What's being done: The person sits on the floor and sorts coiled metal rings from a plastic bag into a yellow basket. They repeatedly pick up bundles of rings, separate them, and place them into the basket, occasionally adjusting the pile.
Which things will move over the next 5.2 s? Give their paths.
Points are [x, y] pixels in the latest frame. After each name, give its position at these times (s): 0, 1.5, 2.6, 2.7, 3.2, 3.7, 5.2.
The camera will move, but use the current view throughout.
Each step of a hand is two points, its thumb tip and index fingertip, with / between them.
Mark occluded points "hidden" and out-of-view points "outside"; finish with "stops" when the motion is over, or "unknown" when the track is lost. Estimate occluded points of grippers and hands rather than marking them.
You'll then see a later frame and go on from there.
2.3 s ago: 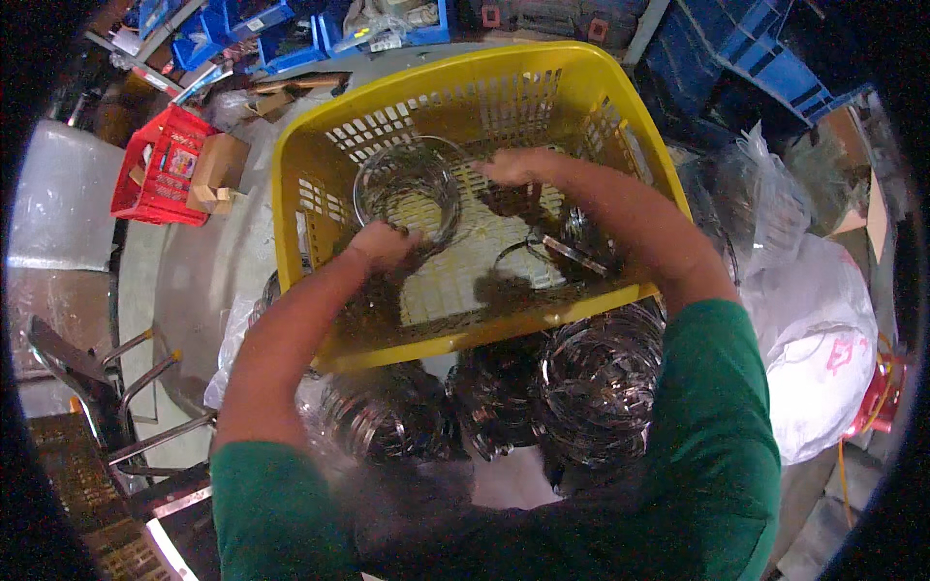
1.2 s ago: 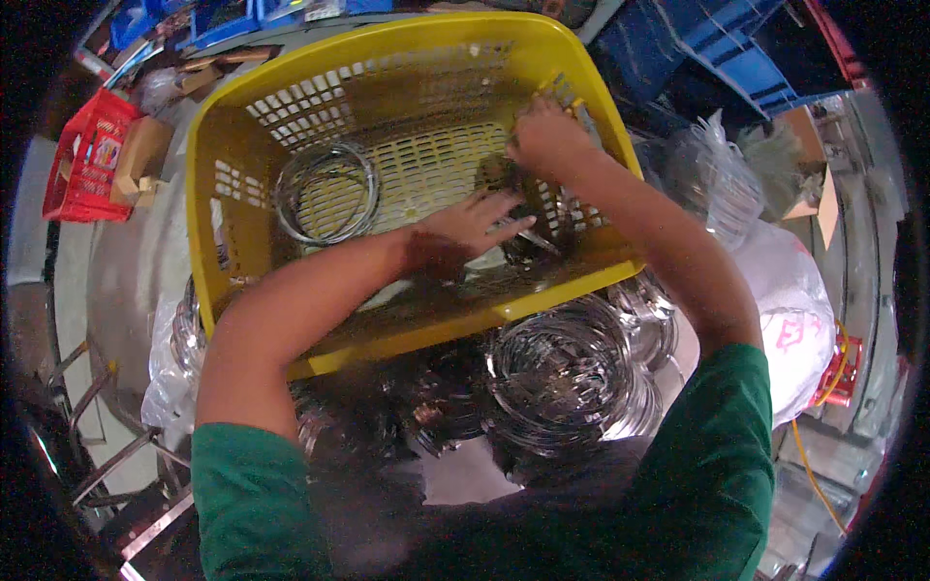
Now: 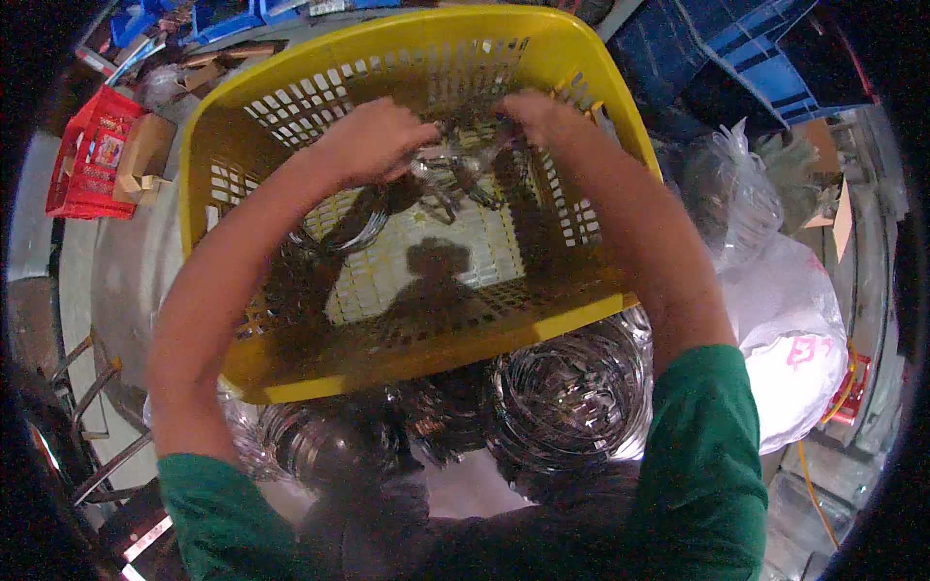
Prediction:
thin bundle of metal rings: [465, 163] [487, 135] [454, 166] [456, 169] [445, 181] stops
left hand: [401, 157]/[417, 132] [500, 164]/[479, 114] [411, 142]/[404, 129] [415, 143]/[404, 129] [382, 227]/[382, 151] [379, 227]/[360, 218] [342, 260]/[341, 243]
right hand: [490, 109]/[482, 106] [477, 86]/[461, 96] [483, 137]/[503, 147] [486, 152]/[500, 162] [449, 163]/[472, 144] [440, 215]/[432, 190] [432, 229]/[425, 220]

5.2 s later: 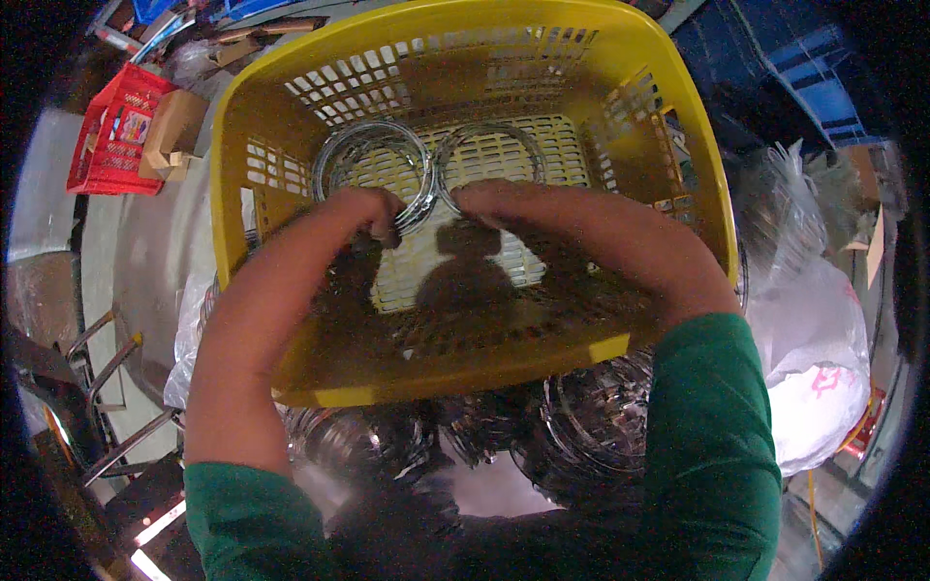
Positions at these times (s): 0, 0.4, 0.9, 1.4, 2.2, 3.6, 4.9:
large bundle of metal rings: [593, 421] [593, 421] [593, 421] [613, 396] [650, 429] [645, 444] [667, 432]
left hand: [384, 247]/[382, 228] [401, 211]/[394, 189] [485, 216]/[480, 199] [479, 199]/[483, 163] [583, 453]/[681, 446] [615, 438]/[675, 425] [681, 465]/[696, 374]
right hand: [479, 220]/[472, 210] [476, 183]/[474, 149] [612, 506]/[615, 433] [623, 469]/[620, 458] [645, 487]/[660, 460] [678, 483]/[668, 452] [736, 473]/[760, 347]

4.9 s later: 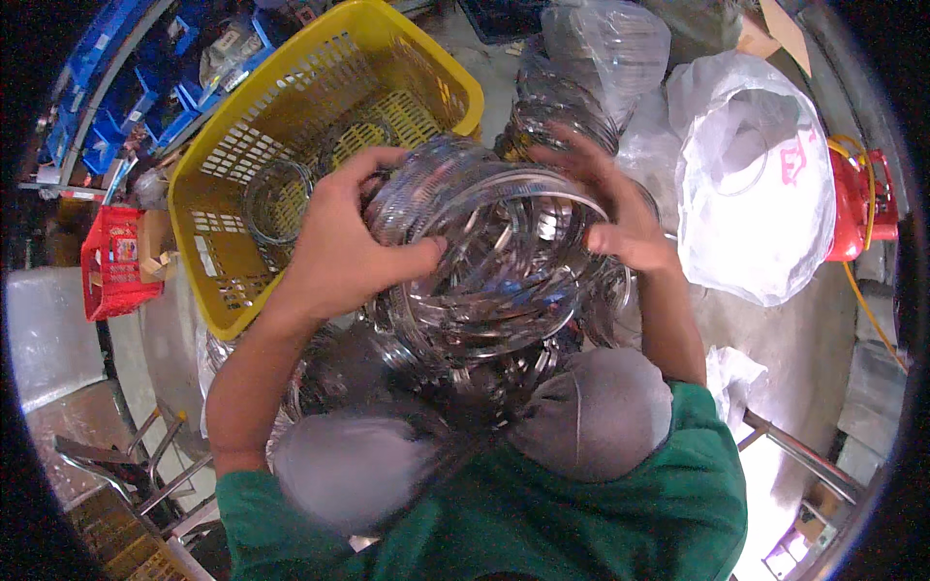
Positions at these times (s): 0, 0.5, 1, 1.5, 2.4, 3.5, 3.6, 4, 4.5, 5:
large bundle of metal rings: [482, 247] [584, 131] [632, 154] [431, 208] [391, 398] [408, 239] [420, 238] [446, 220] [459, 254] [411, 196]
left hand: [440, 246]/[413, 169] [626, 298]/[629, 136] [389, 94]/[416, 21] [282, 155]/[464, 119] [278, 341]/[347, 309] [338, 351]/[309, 215] [380, 355]/[327, 195] [398, 229]/[353, 128] [375, 296]/[396, 199] [352, 221]/[307, 127]
right hand: [595, 251]/[572, 129] [817, 234]/[646, 80] [789, 249]/[678, 145] [766, 162]/[597, 34] [608, 302]/[499, 310] [480, 247]/[472, 185] [488, 277]/[485, 189] [488, 155]/[484, 139] [535, 225]/[519, 162] [489, 189]/[474, 100]

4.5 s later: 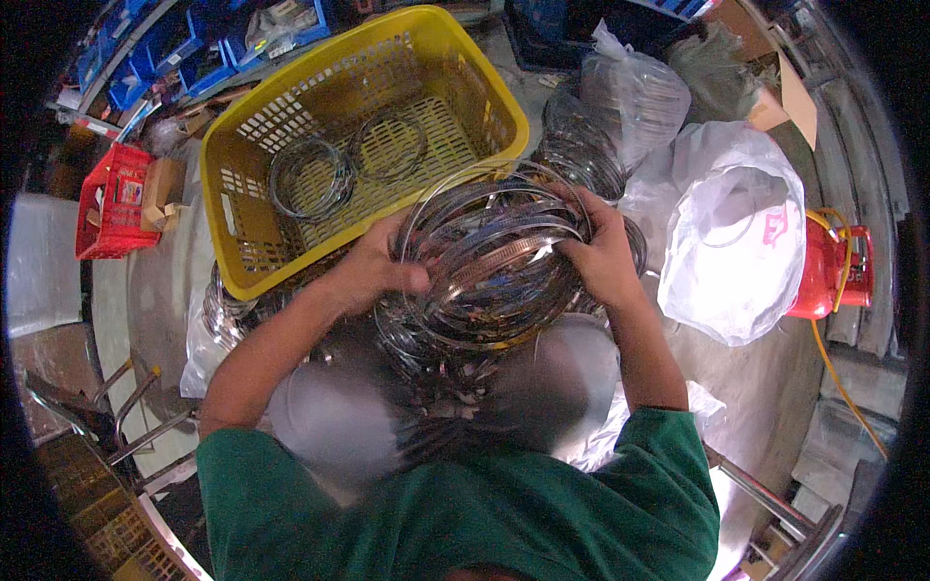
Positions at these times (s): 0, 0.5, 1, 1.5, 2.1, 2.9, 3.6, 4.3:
large bundle of metal rings: [491, 259] [467, 204] [317, 128] [300, 177] stops
medium bundle of metal rings: [417, 269] [417, 269] [417, 269] [417, 269] [417, 269] [417, 269] [429, 278] [435, 284]
left hand: [430, 280]/[444, 202] [417, 214]/[388, 123] [260, 111]/[285, 114] [310, 198]/[297, 167] [305, 216]/[300, 207] [299, 210]/[293, 172] [368, 307]/[363, 301] [332, 293]/[328, 280]
right hand: [553, 246]/[548, 193] [530, 212]/[527, 135] [355, 107]/[352, 108] [322, 159]/[338, 143] [305, 141]/[314, 118] [316, 165]/[332, 147] [446, 334]/[446, 315] [475, 332]/[476, 309]

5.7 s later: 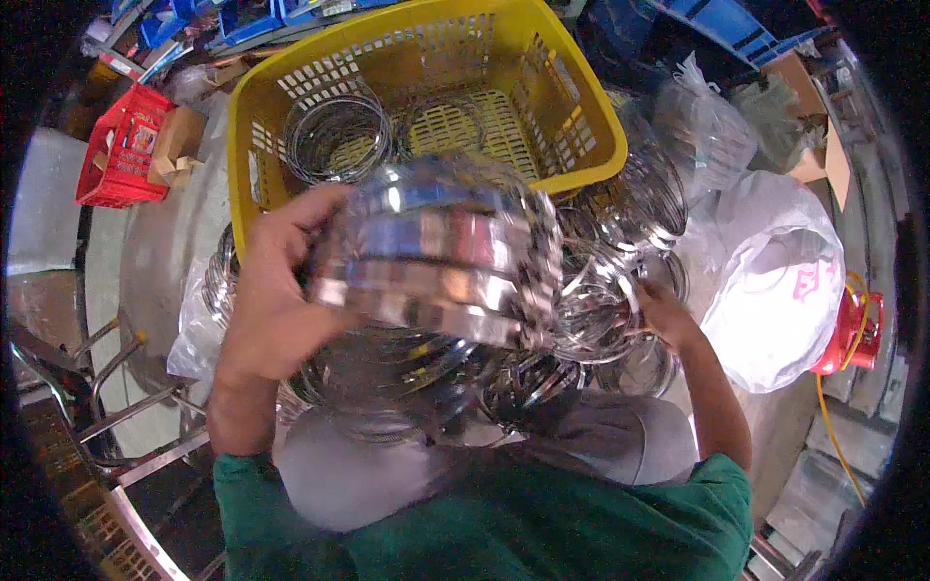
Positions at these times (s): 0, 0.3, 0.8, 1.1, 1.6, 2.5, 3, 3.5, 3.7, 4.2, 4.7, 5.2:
medium bundle of metal rings: [433, 269] [442, 111] [452, 83] [454, 109] [446, 115] [452, 125] stops
tall stack of metal rings: [632, 196] [632, 196] [632, 196] [632, 196] [632, 196] [632, 196] [628, 205] [651, 223] [677, 234] [668, 273] [665, 271] [729, 110]
loose bunch of metal rings: [589, 302] [540, 250] stops
left hand: [381, 282]/[367, 198] [326, 99]/[312, 111] [414, 95]/[419, 112] [426, 113]/[411, 142] [446, 174]/[476, 138] [491, 170]/[500, 117] [542, 252]/[551, 196] [500, 256]/[516, 201] [558, 294]/[564, 238] [701, 285]/[667, 236] [716, 326]/[708, 252] [801, 113]/[716, 15]
right hand: [629, 298]/[624, 290] [701, 101]/[646, 79] [496, 70]/[489, 77] [501, 106]/[485, 101] [466, 97]/[477, 88] [558, 301]/[542, 286] [604, 266]/[616, 244] [652, 274]/[660, 252] [681, 281]/[688, 266] [675, 322]/[678, 297] [688, 346]/[675, 322] [705, 172]/[676, 142]

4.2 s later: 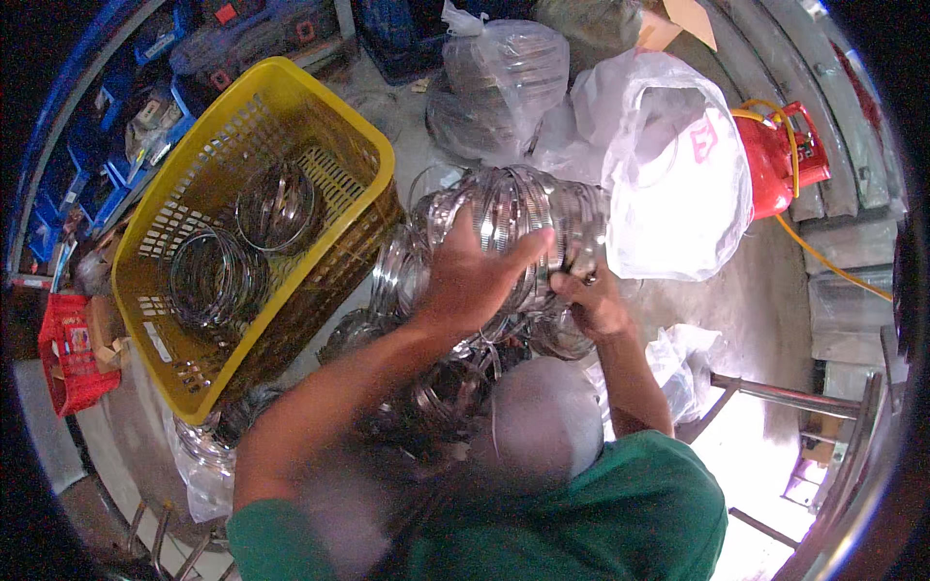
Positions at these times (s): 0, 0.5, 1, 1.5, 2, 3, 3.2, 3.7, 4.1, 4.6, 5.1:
tall stack of metal rings: [511, 240] [509, 238] [337, 94] [247, 185] [257, 176] [258, 181] [250, 168] [267, 193] [252, 195] [248, 208] [248, 208]
left hand: [538, 238]/[492, 203] [569, 275]/[524, 200] [213, 110]/[194, 76] [178, 174]/[189, 171] [193, 176]/[182, 176] [212, 187]/[218, 201] [199, 176]/[217, 180] [274, 216]/[244, 178] [272, 227]/[249, 185] [363, 378]/[355, 341] [392, 374]/[383, 338]
right hand: [550, 280]/[551, 249] [587, 290]/[569, 270] [388, 160]/[370, 143] [180, 195]/[180, 208] [192, 172]/[210, 168] [268, 158]/[273, 171] [249, 135]/[267, 146] [259, 140]/[290, 136] [225, 143]/[241, 119] [482, 338]/[428, 304] [468, 311]/[447, 301]

